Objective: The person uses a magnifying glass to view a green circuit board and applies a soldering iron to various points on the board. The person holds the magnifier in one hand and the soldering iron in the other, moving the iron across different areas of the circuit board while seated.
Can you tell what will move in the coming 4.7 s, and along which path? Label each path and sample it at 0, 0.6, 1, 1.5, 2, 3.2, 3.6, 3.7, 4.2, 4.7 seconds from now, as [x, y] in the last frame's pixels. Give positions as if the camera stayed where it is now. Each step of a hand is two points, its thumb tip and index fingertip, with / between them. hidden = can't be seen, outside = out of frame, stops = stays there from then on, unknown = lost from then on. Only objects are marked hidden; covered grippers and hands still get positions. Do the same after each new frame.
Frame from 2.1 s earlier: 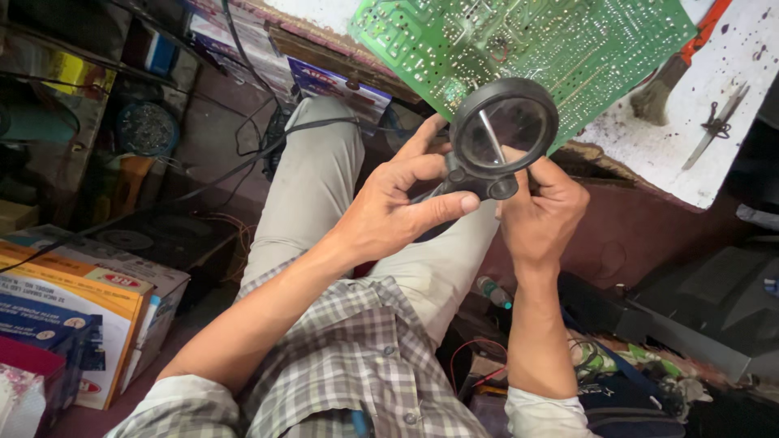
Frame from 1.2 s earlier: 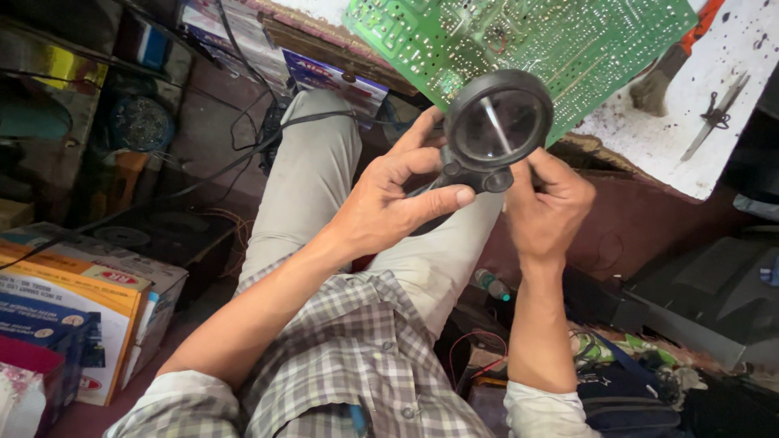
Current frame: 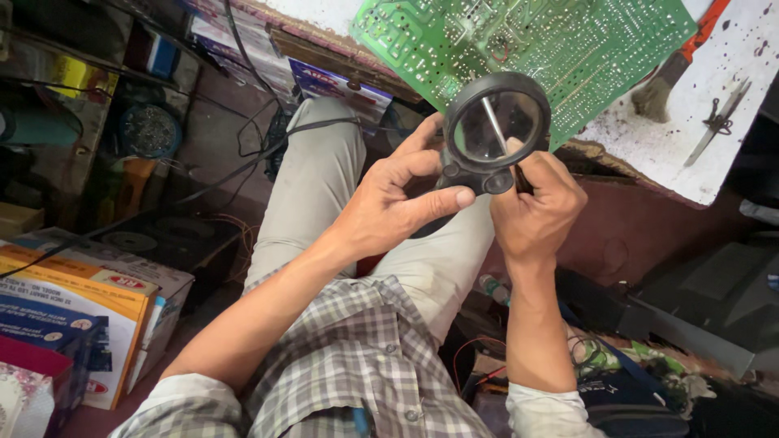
black magnifying glass: [482, 148] [479, 147] [478, 145] [479, 142] [482, 145] [463, 157] [181, 176] [130, 184] [54, 240] [140, 176]
left hand: [465, 204]/[473, 172] [461, 203]/[468, 178] [462, 200]/[471, 175] [462, 196]/[469, 169] [464, 200]/[472, 173] [441, 204]/[447, 185] [196, 196]/[213, 180] [143, 203]/[164, 186] [70, 253]/[88, 229] [158, 198]/[177, 179]
right hand: [503, 155]/[510, 136] [524, 133]/[501, 155] [527, 136]/[503, 155] [517, 138]/[501, 156] [501, 163]/[512, 140] [666, 114]/[665, 110] [525, 92]/[540, 62] [374, 67]/[366, 38] outside [483, 65]/[453, 8]

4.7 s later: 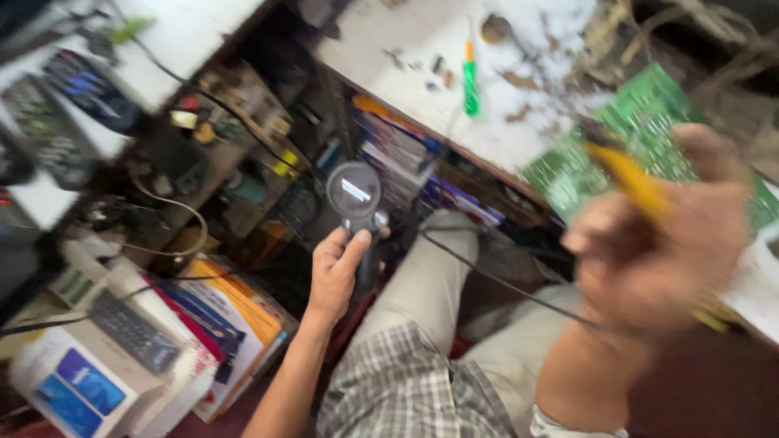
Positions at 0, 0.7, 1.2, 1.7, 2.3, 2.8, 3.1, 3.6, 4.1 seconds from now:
black magnifying glass: [359, 217] [515, 242] [490, 307] [504, 324] [503, 335] [511, 335] [507, 331] [467, 315] [478, 311]
yellow soldering iron: [615, 164] outside [733, 414] outside outside outside outside [688, 331] [674, 393]
left hand: [367, 234]/[377, 225] [511, 270]/[519, 264] [492, 317]/[468, 308] [496, 341]/[468, 337] [492, 353]/[466, 346] [501, 348]/[476, 336] [501, 350]/[473, 336] [461, 333]/[443, 326] [471, 332]/[472, 332]
right hand: [682, 215]/[660, 182] outside [754, 428]/[726, 419] outside outside outside outside [733, 351]/[703, 340] [736, 409]/[695, 362]

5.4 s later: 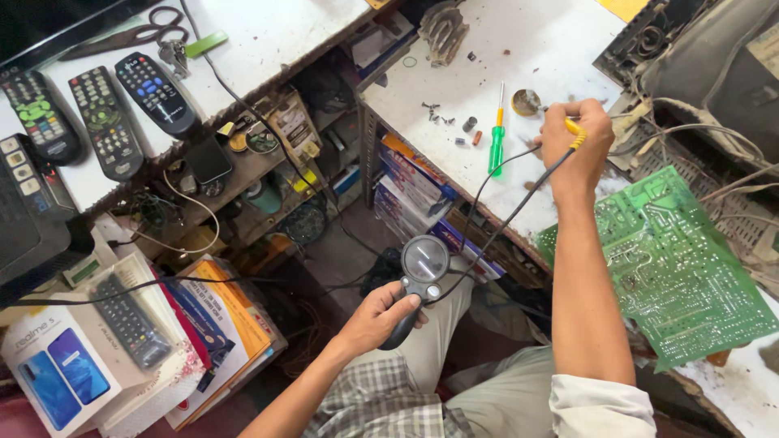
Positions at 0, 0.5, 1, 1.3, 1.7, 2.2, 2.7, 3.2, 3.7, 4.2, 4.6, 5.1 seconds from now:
black magnifying glass: [416, 282] [449, 303] [610, 343] [617, 340] [611, 340] [612, 341] [613, 342] [613, 343] stops
yellow soldering iron: [570, 124] [733, 329] outside outside [692, 412] [681, 391] [674, 389] [677, 392] [672, 389] [684, 398] [684, 404] [674, 397]
left hand: [415, 298]/[423, 303] [444, 319]/[442, 321] [592, 362]/[573, 345] [596, 361]/[575, 347] [591, 366]/[594, 350] [589, 368]/[588, 353] [589, 369]/[573, 355] [589, 369]/[578, 356] [590, 371]/[579, 356] [593, 372]/[579, 352] [594, 373]/[581, 352] [594, 373]/[576, 357]
right hand: [559, 106]/[557, 113] [778, 349]/[754, 342] outside outside [723, 421]/[711, 424] [711, 395]/[696, 396] [701, 395]/[690, 395] [705, 397]/[692, 398] [700, 395]/[692, 393] [719, 405]/[701, 411] [716, 412]/[700, 415] [704, 405]/[691, 410]

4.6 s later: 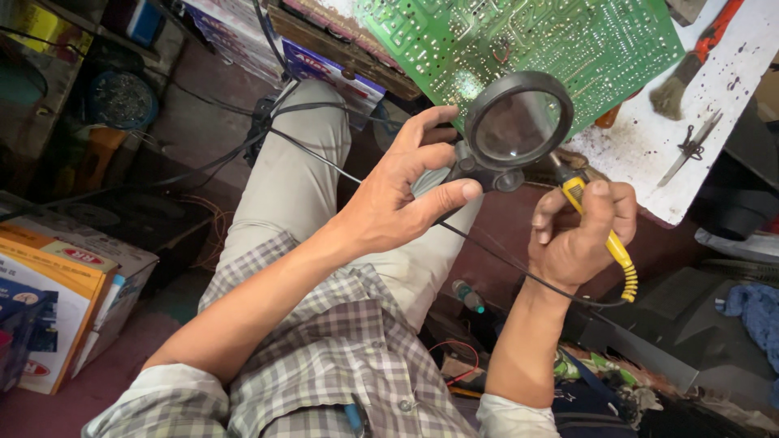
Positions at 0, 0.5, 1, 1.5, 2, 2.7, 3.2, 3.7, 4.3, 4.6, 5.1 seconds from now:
yellow soldering iron: [575, 190] [565, 187] [566, 187] [565, 189] [558, 183] [554, 185] [563, 183] [566, 189] [561, 187] stops
right hand: [606, 187]/[591, 195] [594, 183]/[582, 193] [596, 183]/[583, 190] [595, 185]/[583, 192] [586, 179]/[576, 183] [582, 183]/[571, 186] [587, 178]/[579, 184] [593, 187]/[587, 184] [586, 182]/[577, 190] [580, 182]/[569, 186] [584, 184]/[571, 193]

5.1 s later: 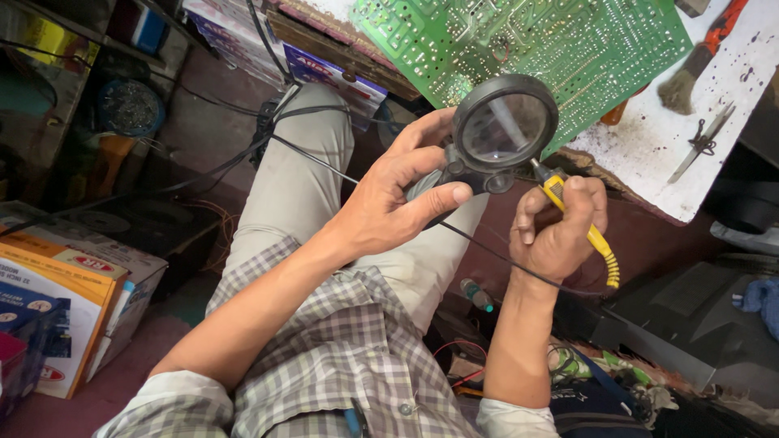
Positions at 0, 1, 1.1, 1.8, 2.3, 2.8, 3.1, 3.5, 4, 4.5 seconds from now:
yellow soldering iron: [554, 187] [563, 193] [565, 193] [549, 188] [558, 194] [550, 193] [552, 196] [565, 182] [618, 133] [619, 121]
right hand: [582, 182]/[569, 191] [591, 187]/[579, 198] [593, 190]/[583, 200] [576, 183]/[560, 193] [587, 191]/[573, 196] [579, 187]/[564, 197] [582, 195]/[564, 203] [599, 174]/[589, 183] [653, 121]/[635, 138] [651, 107]/[640, 124]

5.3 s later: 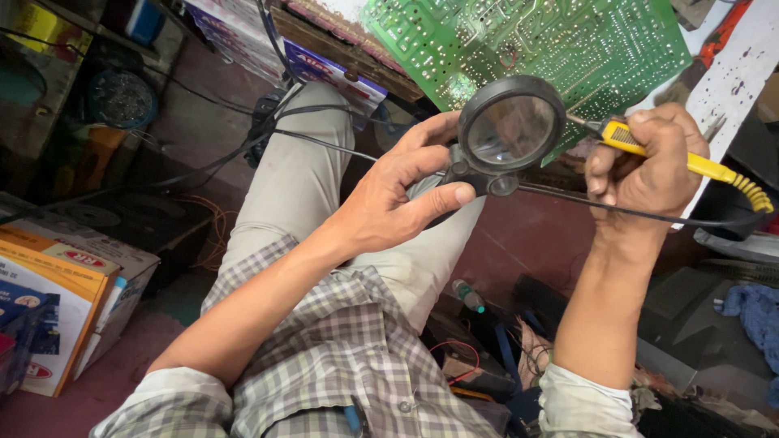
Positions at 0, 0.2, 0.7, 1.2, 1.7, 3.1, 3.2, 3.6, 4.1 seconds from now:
yellow soldering iron: [617, 135] [615, 136] [614, 159] [597, 150] [622, 169] [585, 179] stops
left hand: [465, 200]/[470, 173] [465, 199]/[472, 172] [465, 197]/[471, 169] [464, 197]/[464, 177] [466, 199]/[470, 174] [473, 202]/[456, 186] stops
right hand: [649, 119]/[635, 140] [647, 122]/[634, 134] [651, 150]/[639, 158] [629, 138]/[618, 150] [656, 162]/[644, 171] [618, 173]/[606, 183] stops

